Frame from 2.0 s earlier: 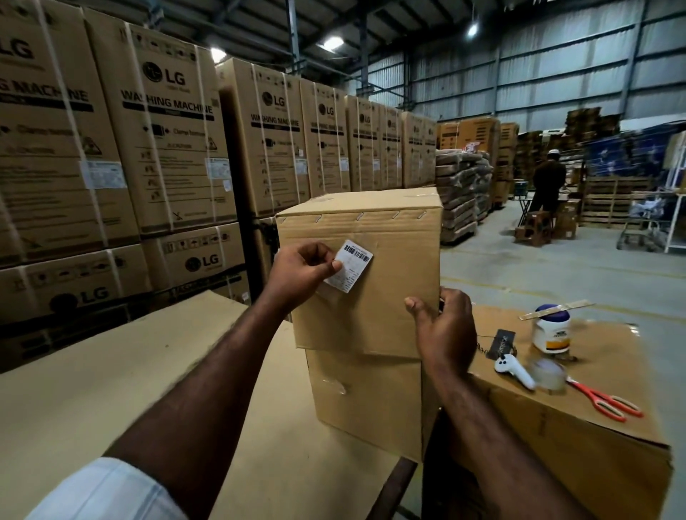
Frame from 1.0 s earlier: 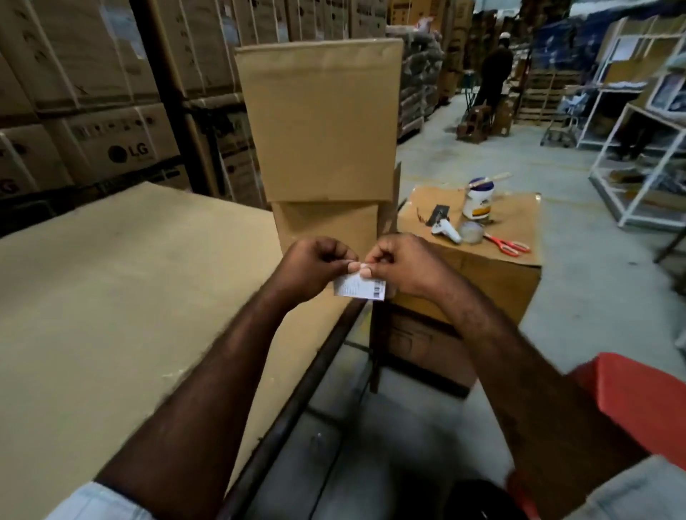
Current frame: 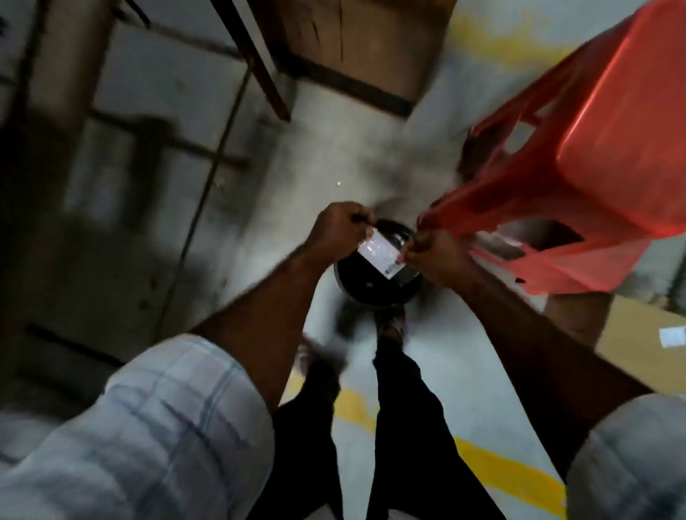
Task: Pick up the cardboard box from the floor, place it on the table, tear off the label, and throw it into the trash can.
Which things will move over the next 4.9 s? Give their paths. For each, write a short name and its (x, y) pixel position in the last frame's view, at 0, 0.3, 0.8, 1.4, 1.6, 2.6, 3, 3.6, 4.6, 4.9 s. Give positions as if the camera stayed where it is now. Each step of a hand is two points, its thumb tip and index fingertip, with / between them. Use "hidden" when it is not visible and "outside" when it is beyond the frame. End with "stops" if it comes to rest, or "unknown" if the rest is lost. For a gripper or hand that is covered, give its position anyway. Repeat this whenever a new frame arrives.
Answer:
white barcode label: (382, 253) (393, 263) (371, 257) hidden hidden hidden hidden hidden hidden hidden
brown cardboard box: (632, 343) (632, 343) (632, 343) (632, 343) (632, 343) (632, 343) outside outside hidden hidden
white and navy barcode label: (672, 337) (672, 337) (672, 337) (672, 337) (672, 337) (672, 337) (672, 337) outside hidden hidden
left hand: (369, 239)/(372, 230) (369, 255)/(365, 248) (362, 260)/(362, 259) (415, 270)/(414, 279) (542, 293)/(535, 305) outside (651, 330)/(648, 313) outside unknown
right hand: (401, 260)/(407, 267) (398, 265)/(395, 268) (381, 265)/(380, 271) (460, 283)/(454, 295) (586, 329)/(569, 340) (648, 381)/(641, 382) (635, 382)/(646, 384) outside unknown

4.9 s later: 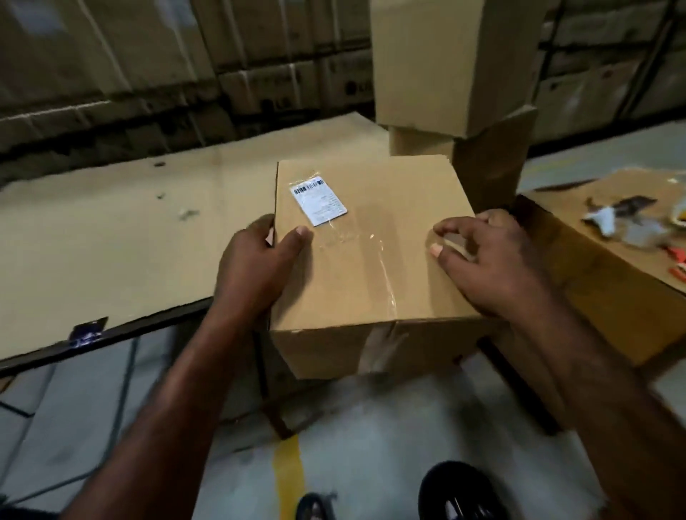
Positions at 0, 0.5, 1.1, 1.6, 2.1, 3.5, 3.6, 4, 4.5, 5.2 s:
brown cardboard box: (375, 261) (226, 152) (205, 183) (214, 189) stops
white and navy barcode label: (318, 202) (173, 115) (161, 160) (165, 170) stops
left hand: (301, 224)/(295, 224) (169, 149)/(151, 130) (159, 187)/(139, 173) (141, 150)/(133, 141) (152, 149)/(157, 141) (126, 145)/(127, 129) stops
right hand: (435, 241)/(436, 221) (273, 151)/(276, 139) (198, 138)/(199, 132) (174, 140)/(177, 128) (174, 139)/(177, 125) (148, 148)/(155, 142) (145, 150)/(154, 145) (147, 150)/(155, 145) (146, 150)/(152, 144) (155, 144)/(156, 141)

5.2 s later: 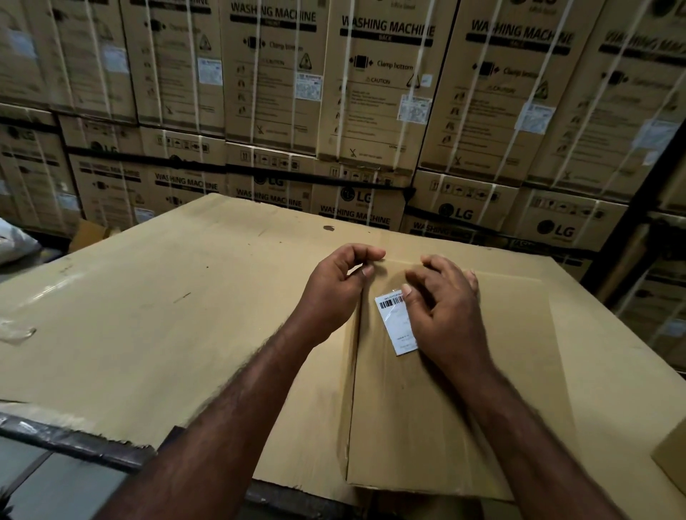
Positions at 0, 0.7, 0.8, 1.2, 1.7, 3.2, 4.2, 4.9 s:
white and navy barcode label: (398, 322) (398, 322) (398, 322) (399, 310) (402, 313) (425, 307) (420, 202) (438, 233)
left hand: (368, 267)/(382, 255) (368, 269)/(381, 260) (369, 270)/(382, 262) (363, 277)/(389, 275) (390, 323)/(414, 285) (405, 282)/(420, 273) (406, 201)/(407, 211) (425, 222)/(423, 225)
right hand: (408, 287)/(405, 276) (399, 356)/(421, 332) (403, 358)/(422, 334) (410, 373)/(414, 349) (401, 352)/(405, 332) (436, 333)/(431, 308) (453, 330)/(456, 319) (350, 360)/(387, 329)

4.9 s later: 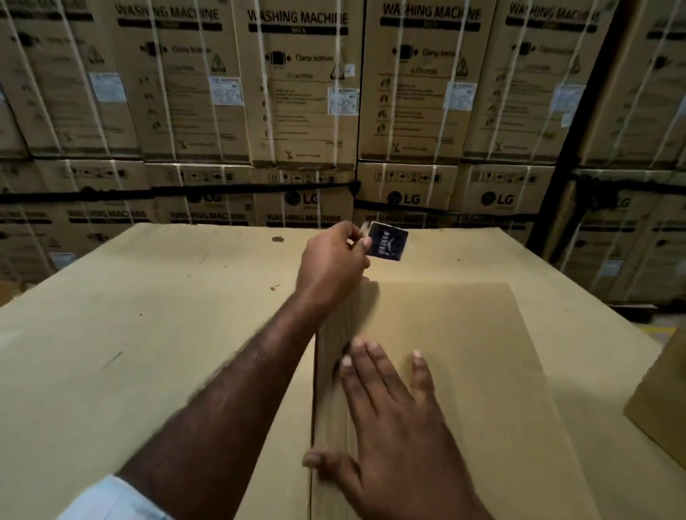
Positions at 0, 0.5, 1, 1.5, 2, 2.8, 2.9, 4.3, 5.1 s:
brown cardboard box: (439, 407) (439, 407) (439, 407) (428, 408) (431, 390) outside outside outside outside
white and navy barcode label: (386, 241) (392, 236) (403, 237) (392, 218) (355, 246) outside outside outside outside
left hand: (368, 234)/(367, 237) (377, 232)/(375, 234) (385, 233)/(384, 233) (373, 224)/(373, 222) (338, 260)/(348, 261) outside outside outside outside
right hand: (305, 434)/(347, 370) (291, 381)/(341, 306) (333, 347)/(339, 305) (498, 368)/(562, 346) (526, 361)/(532, 407) unknown

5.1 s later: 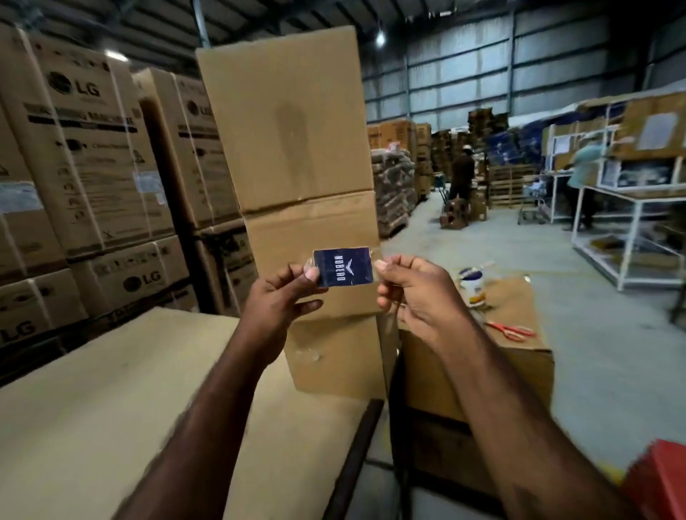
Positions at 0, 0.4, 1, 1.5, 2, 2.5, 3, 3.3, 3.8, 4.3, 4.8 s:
white and navy barcode label: (343, 267) (405, 429) outside outside hidden hidden hidden hidden hidden hidden hidden
left hand: (317, 272)/(325, 275) (374, 431)/(377, 441) outside outside outside outside outside unknown
right hand: (373, 267)/(381, 265) (446, 442)/(454, 436) outside outside outside outside outside unknown

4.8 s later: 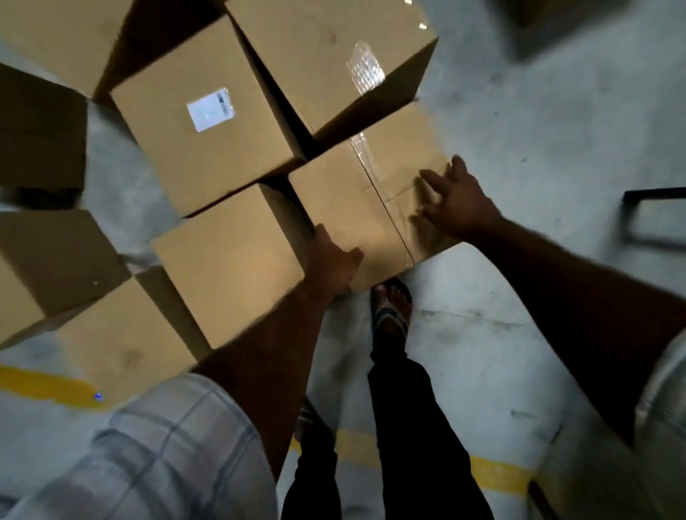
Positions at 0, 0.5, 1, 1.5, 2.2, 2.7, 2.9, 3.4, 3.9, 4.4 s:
taped cardboard box: (375, 198) (413, 195) hidden hidden hidden hidden hidden hidden hidden hidden
left hand: (365, 249)/(327, 233) (399, 209)/(356, 169) unknown
right hand: (416, 213)/(425, 176) (459, 199)/(476, 152) unknown

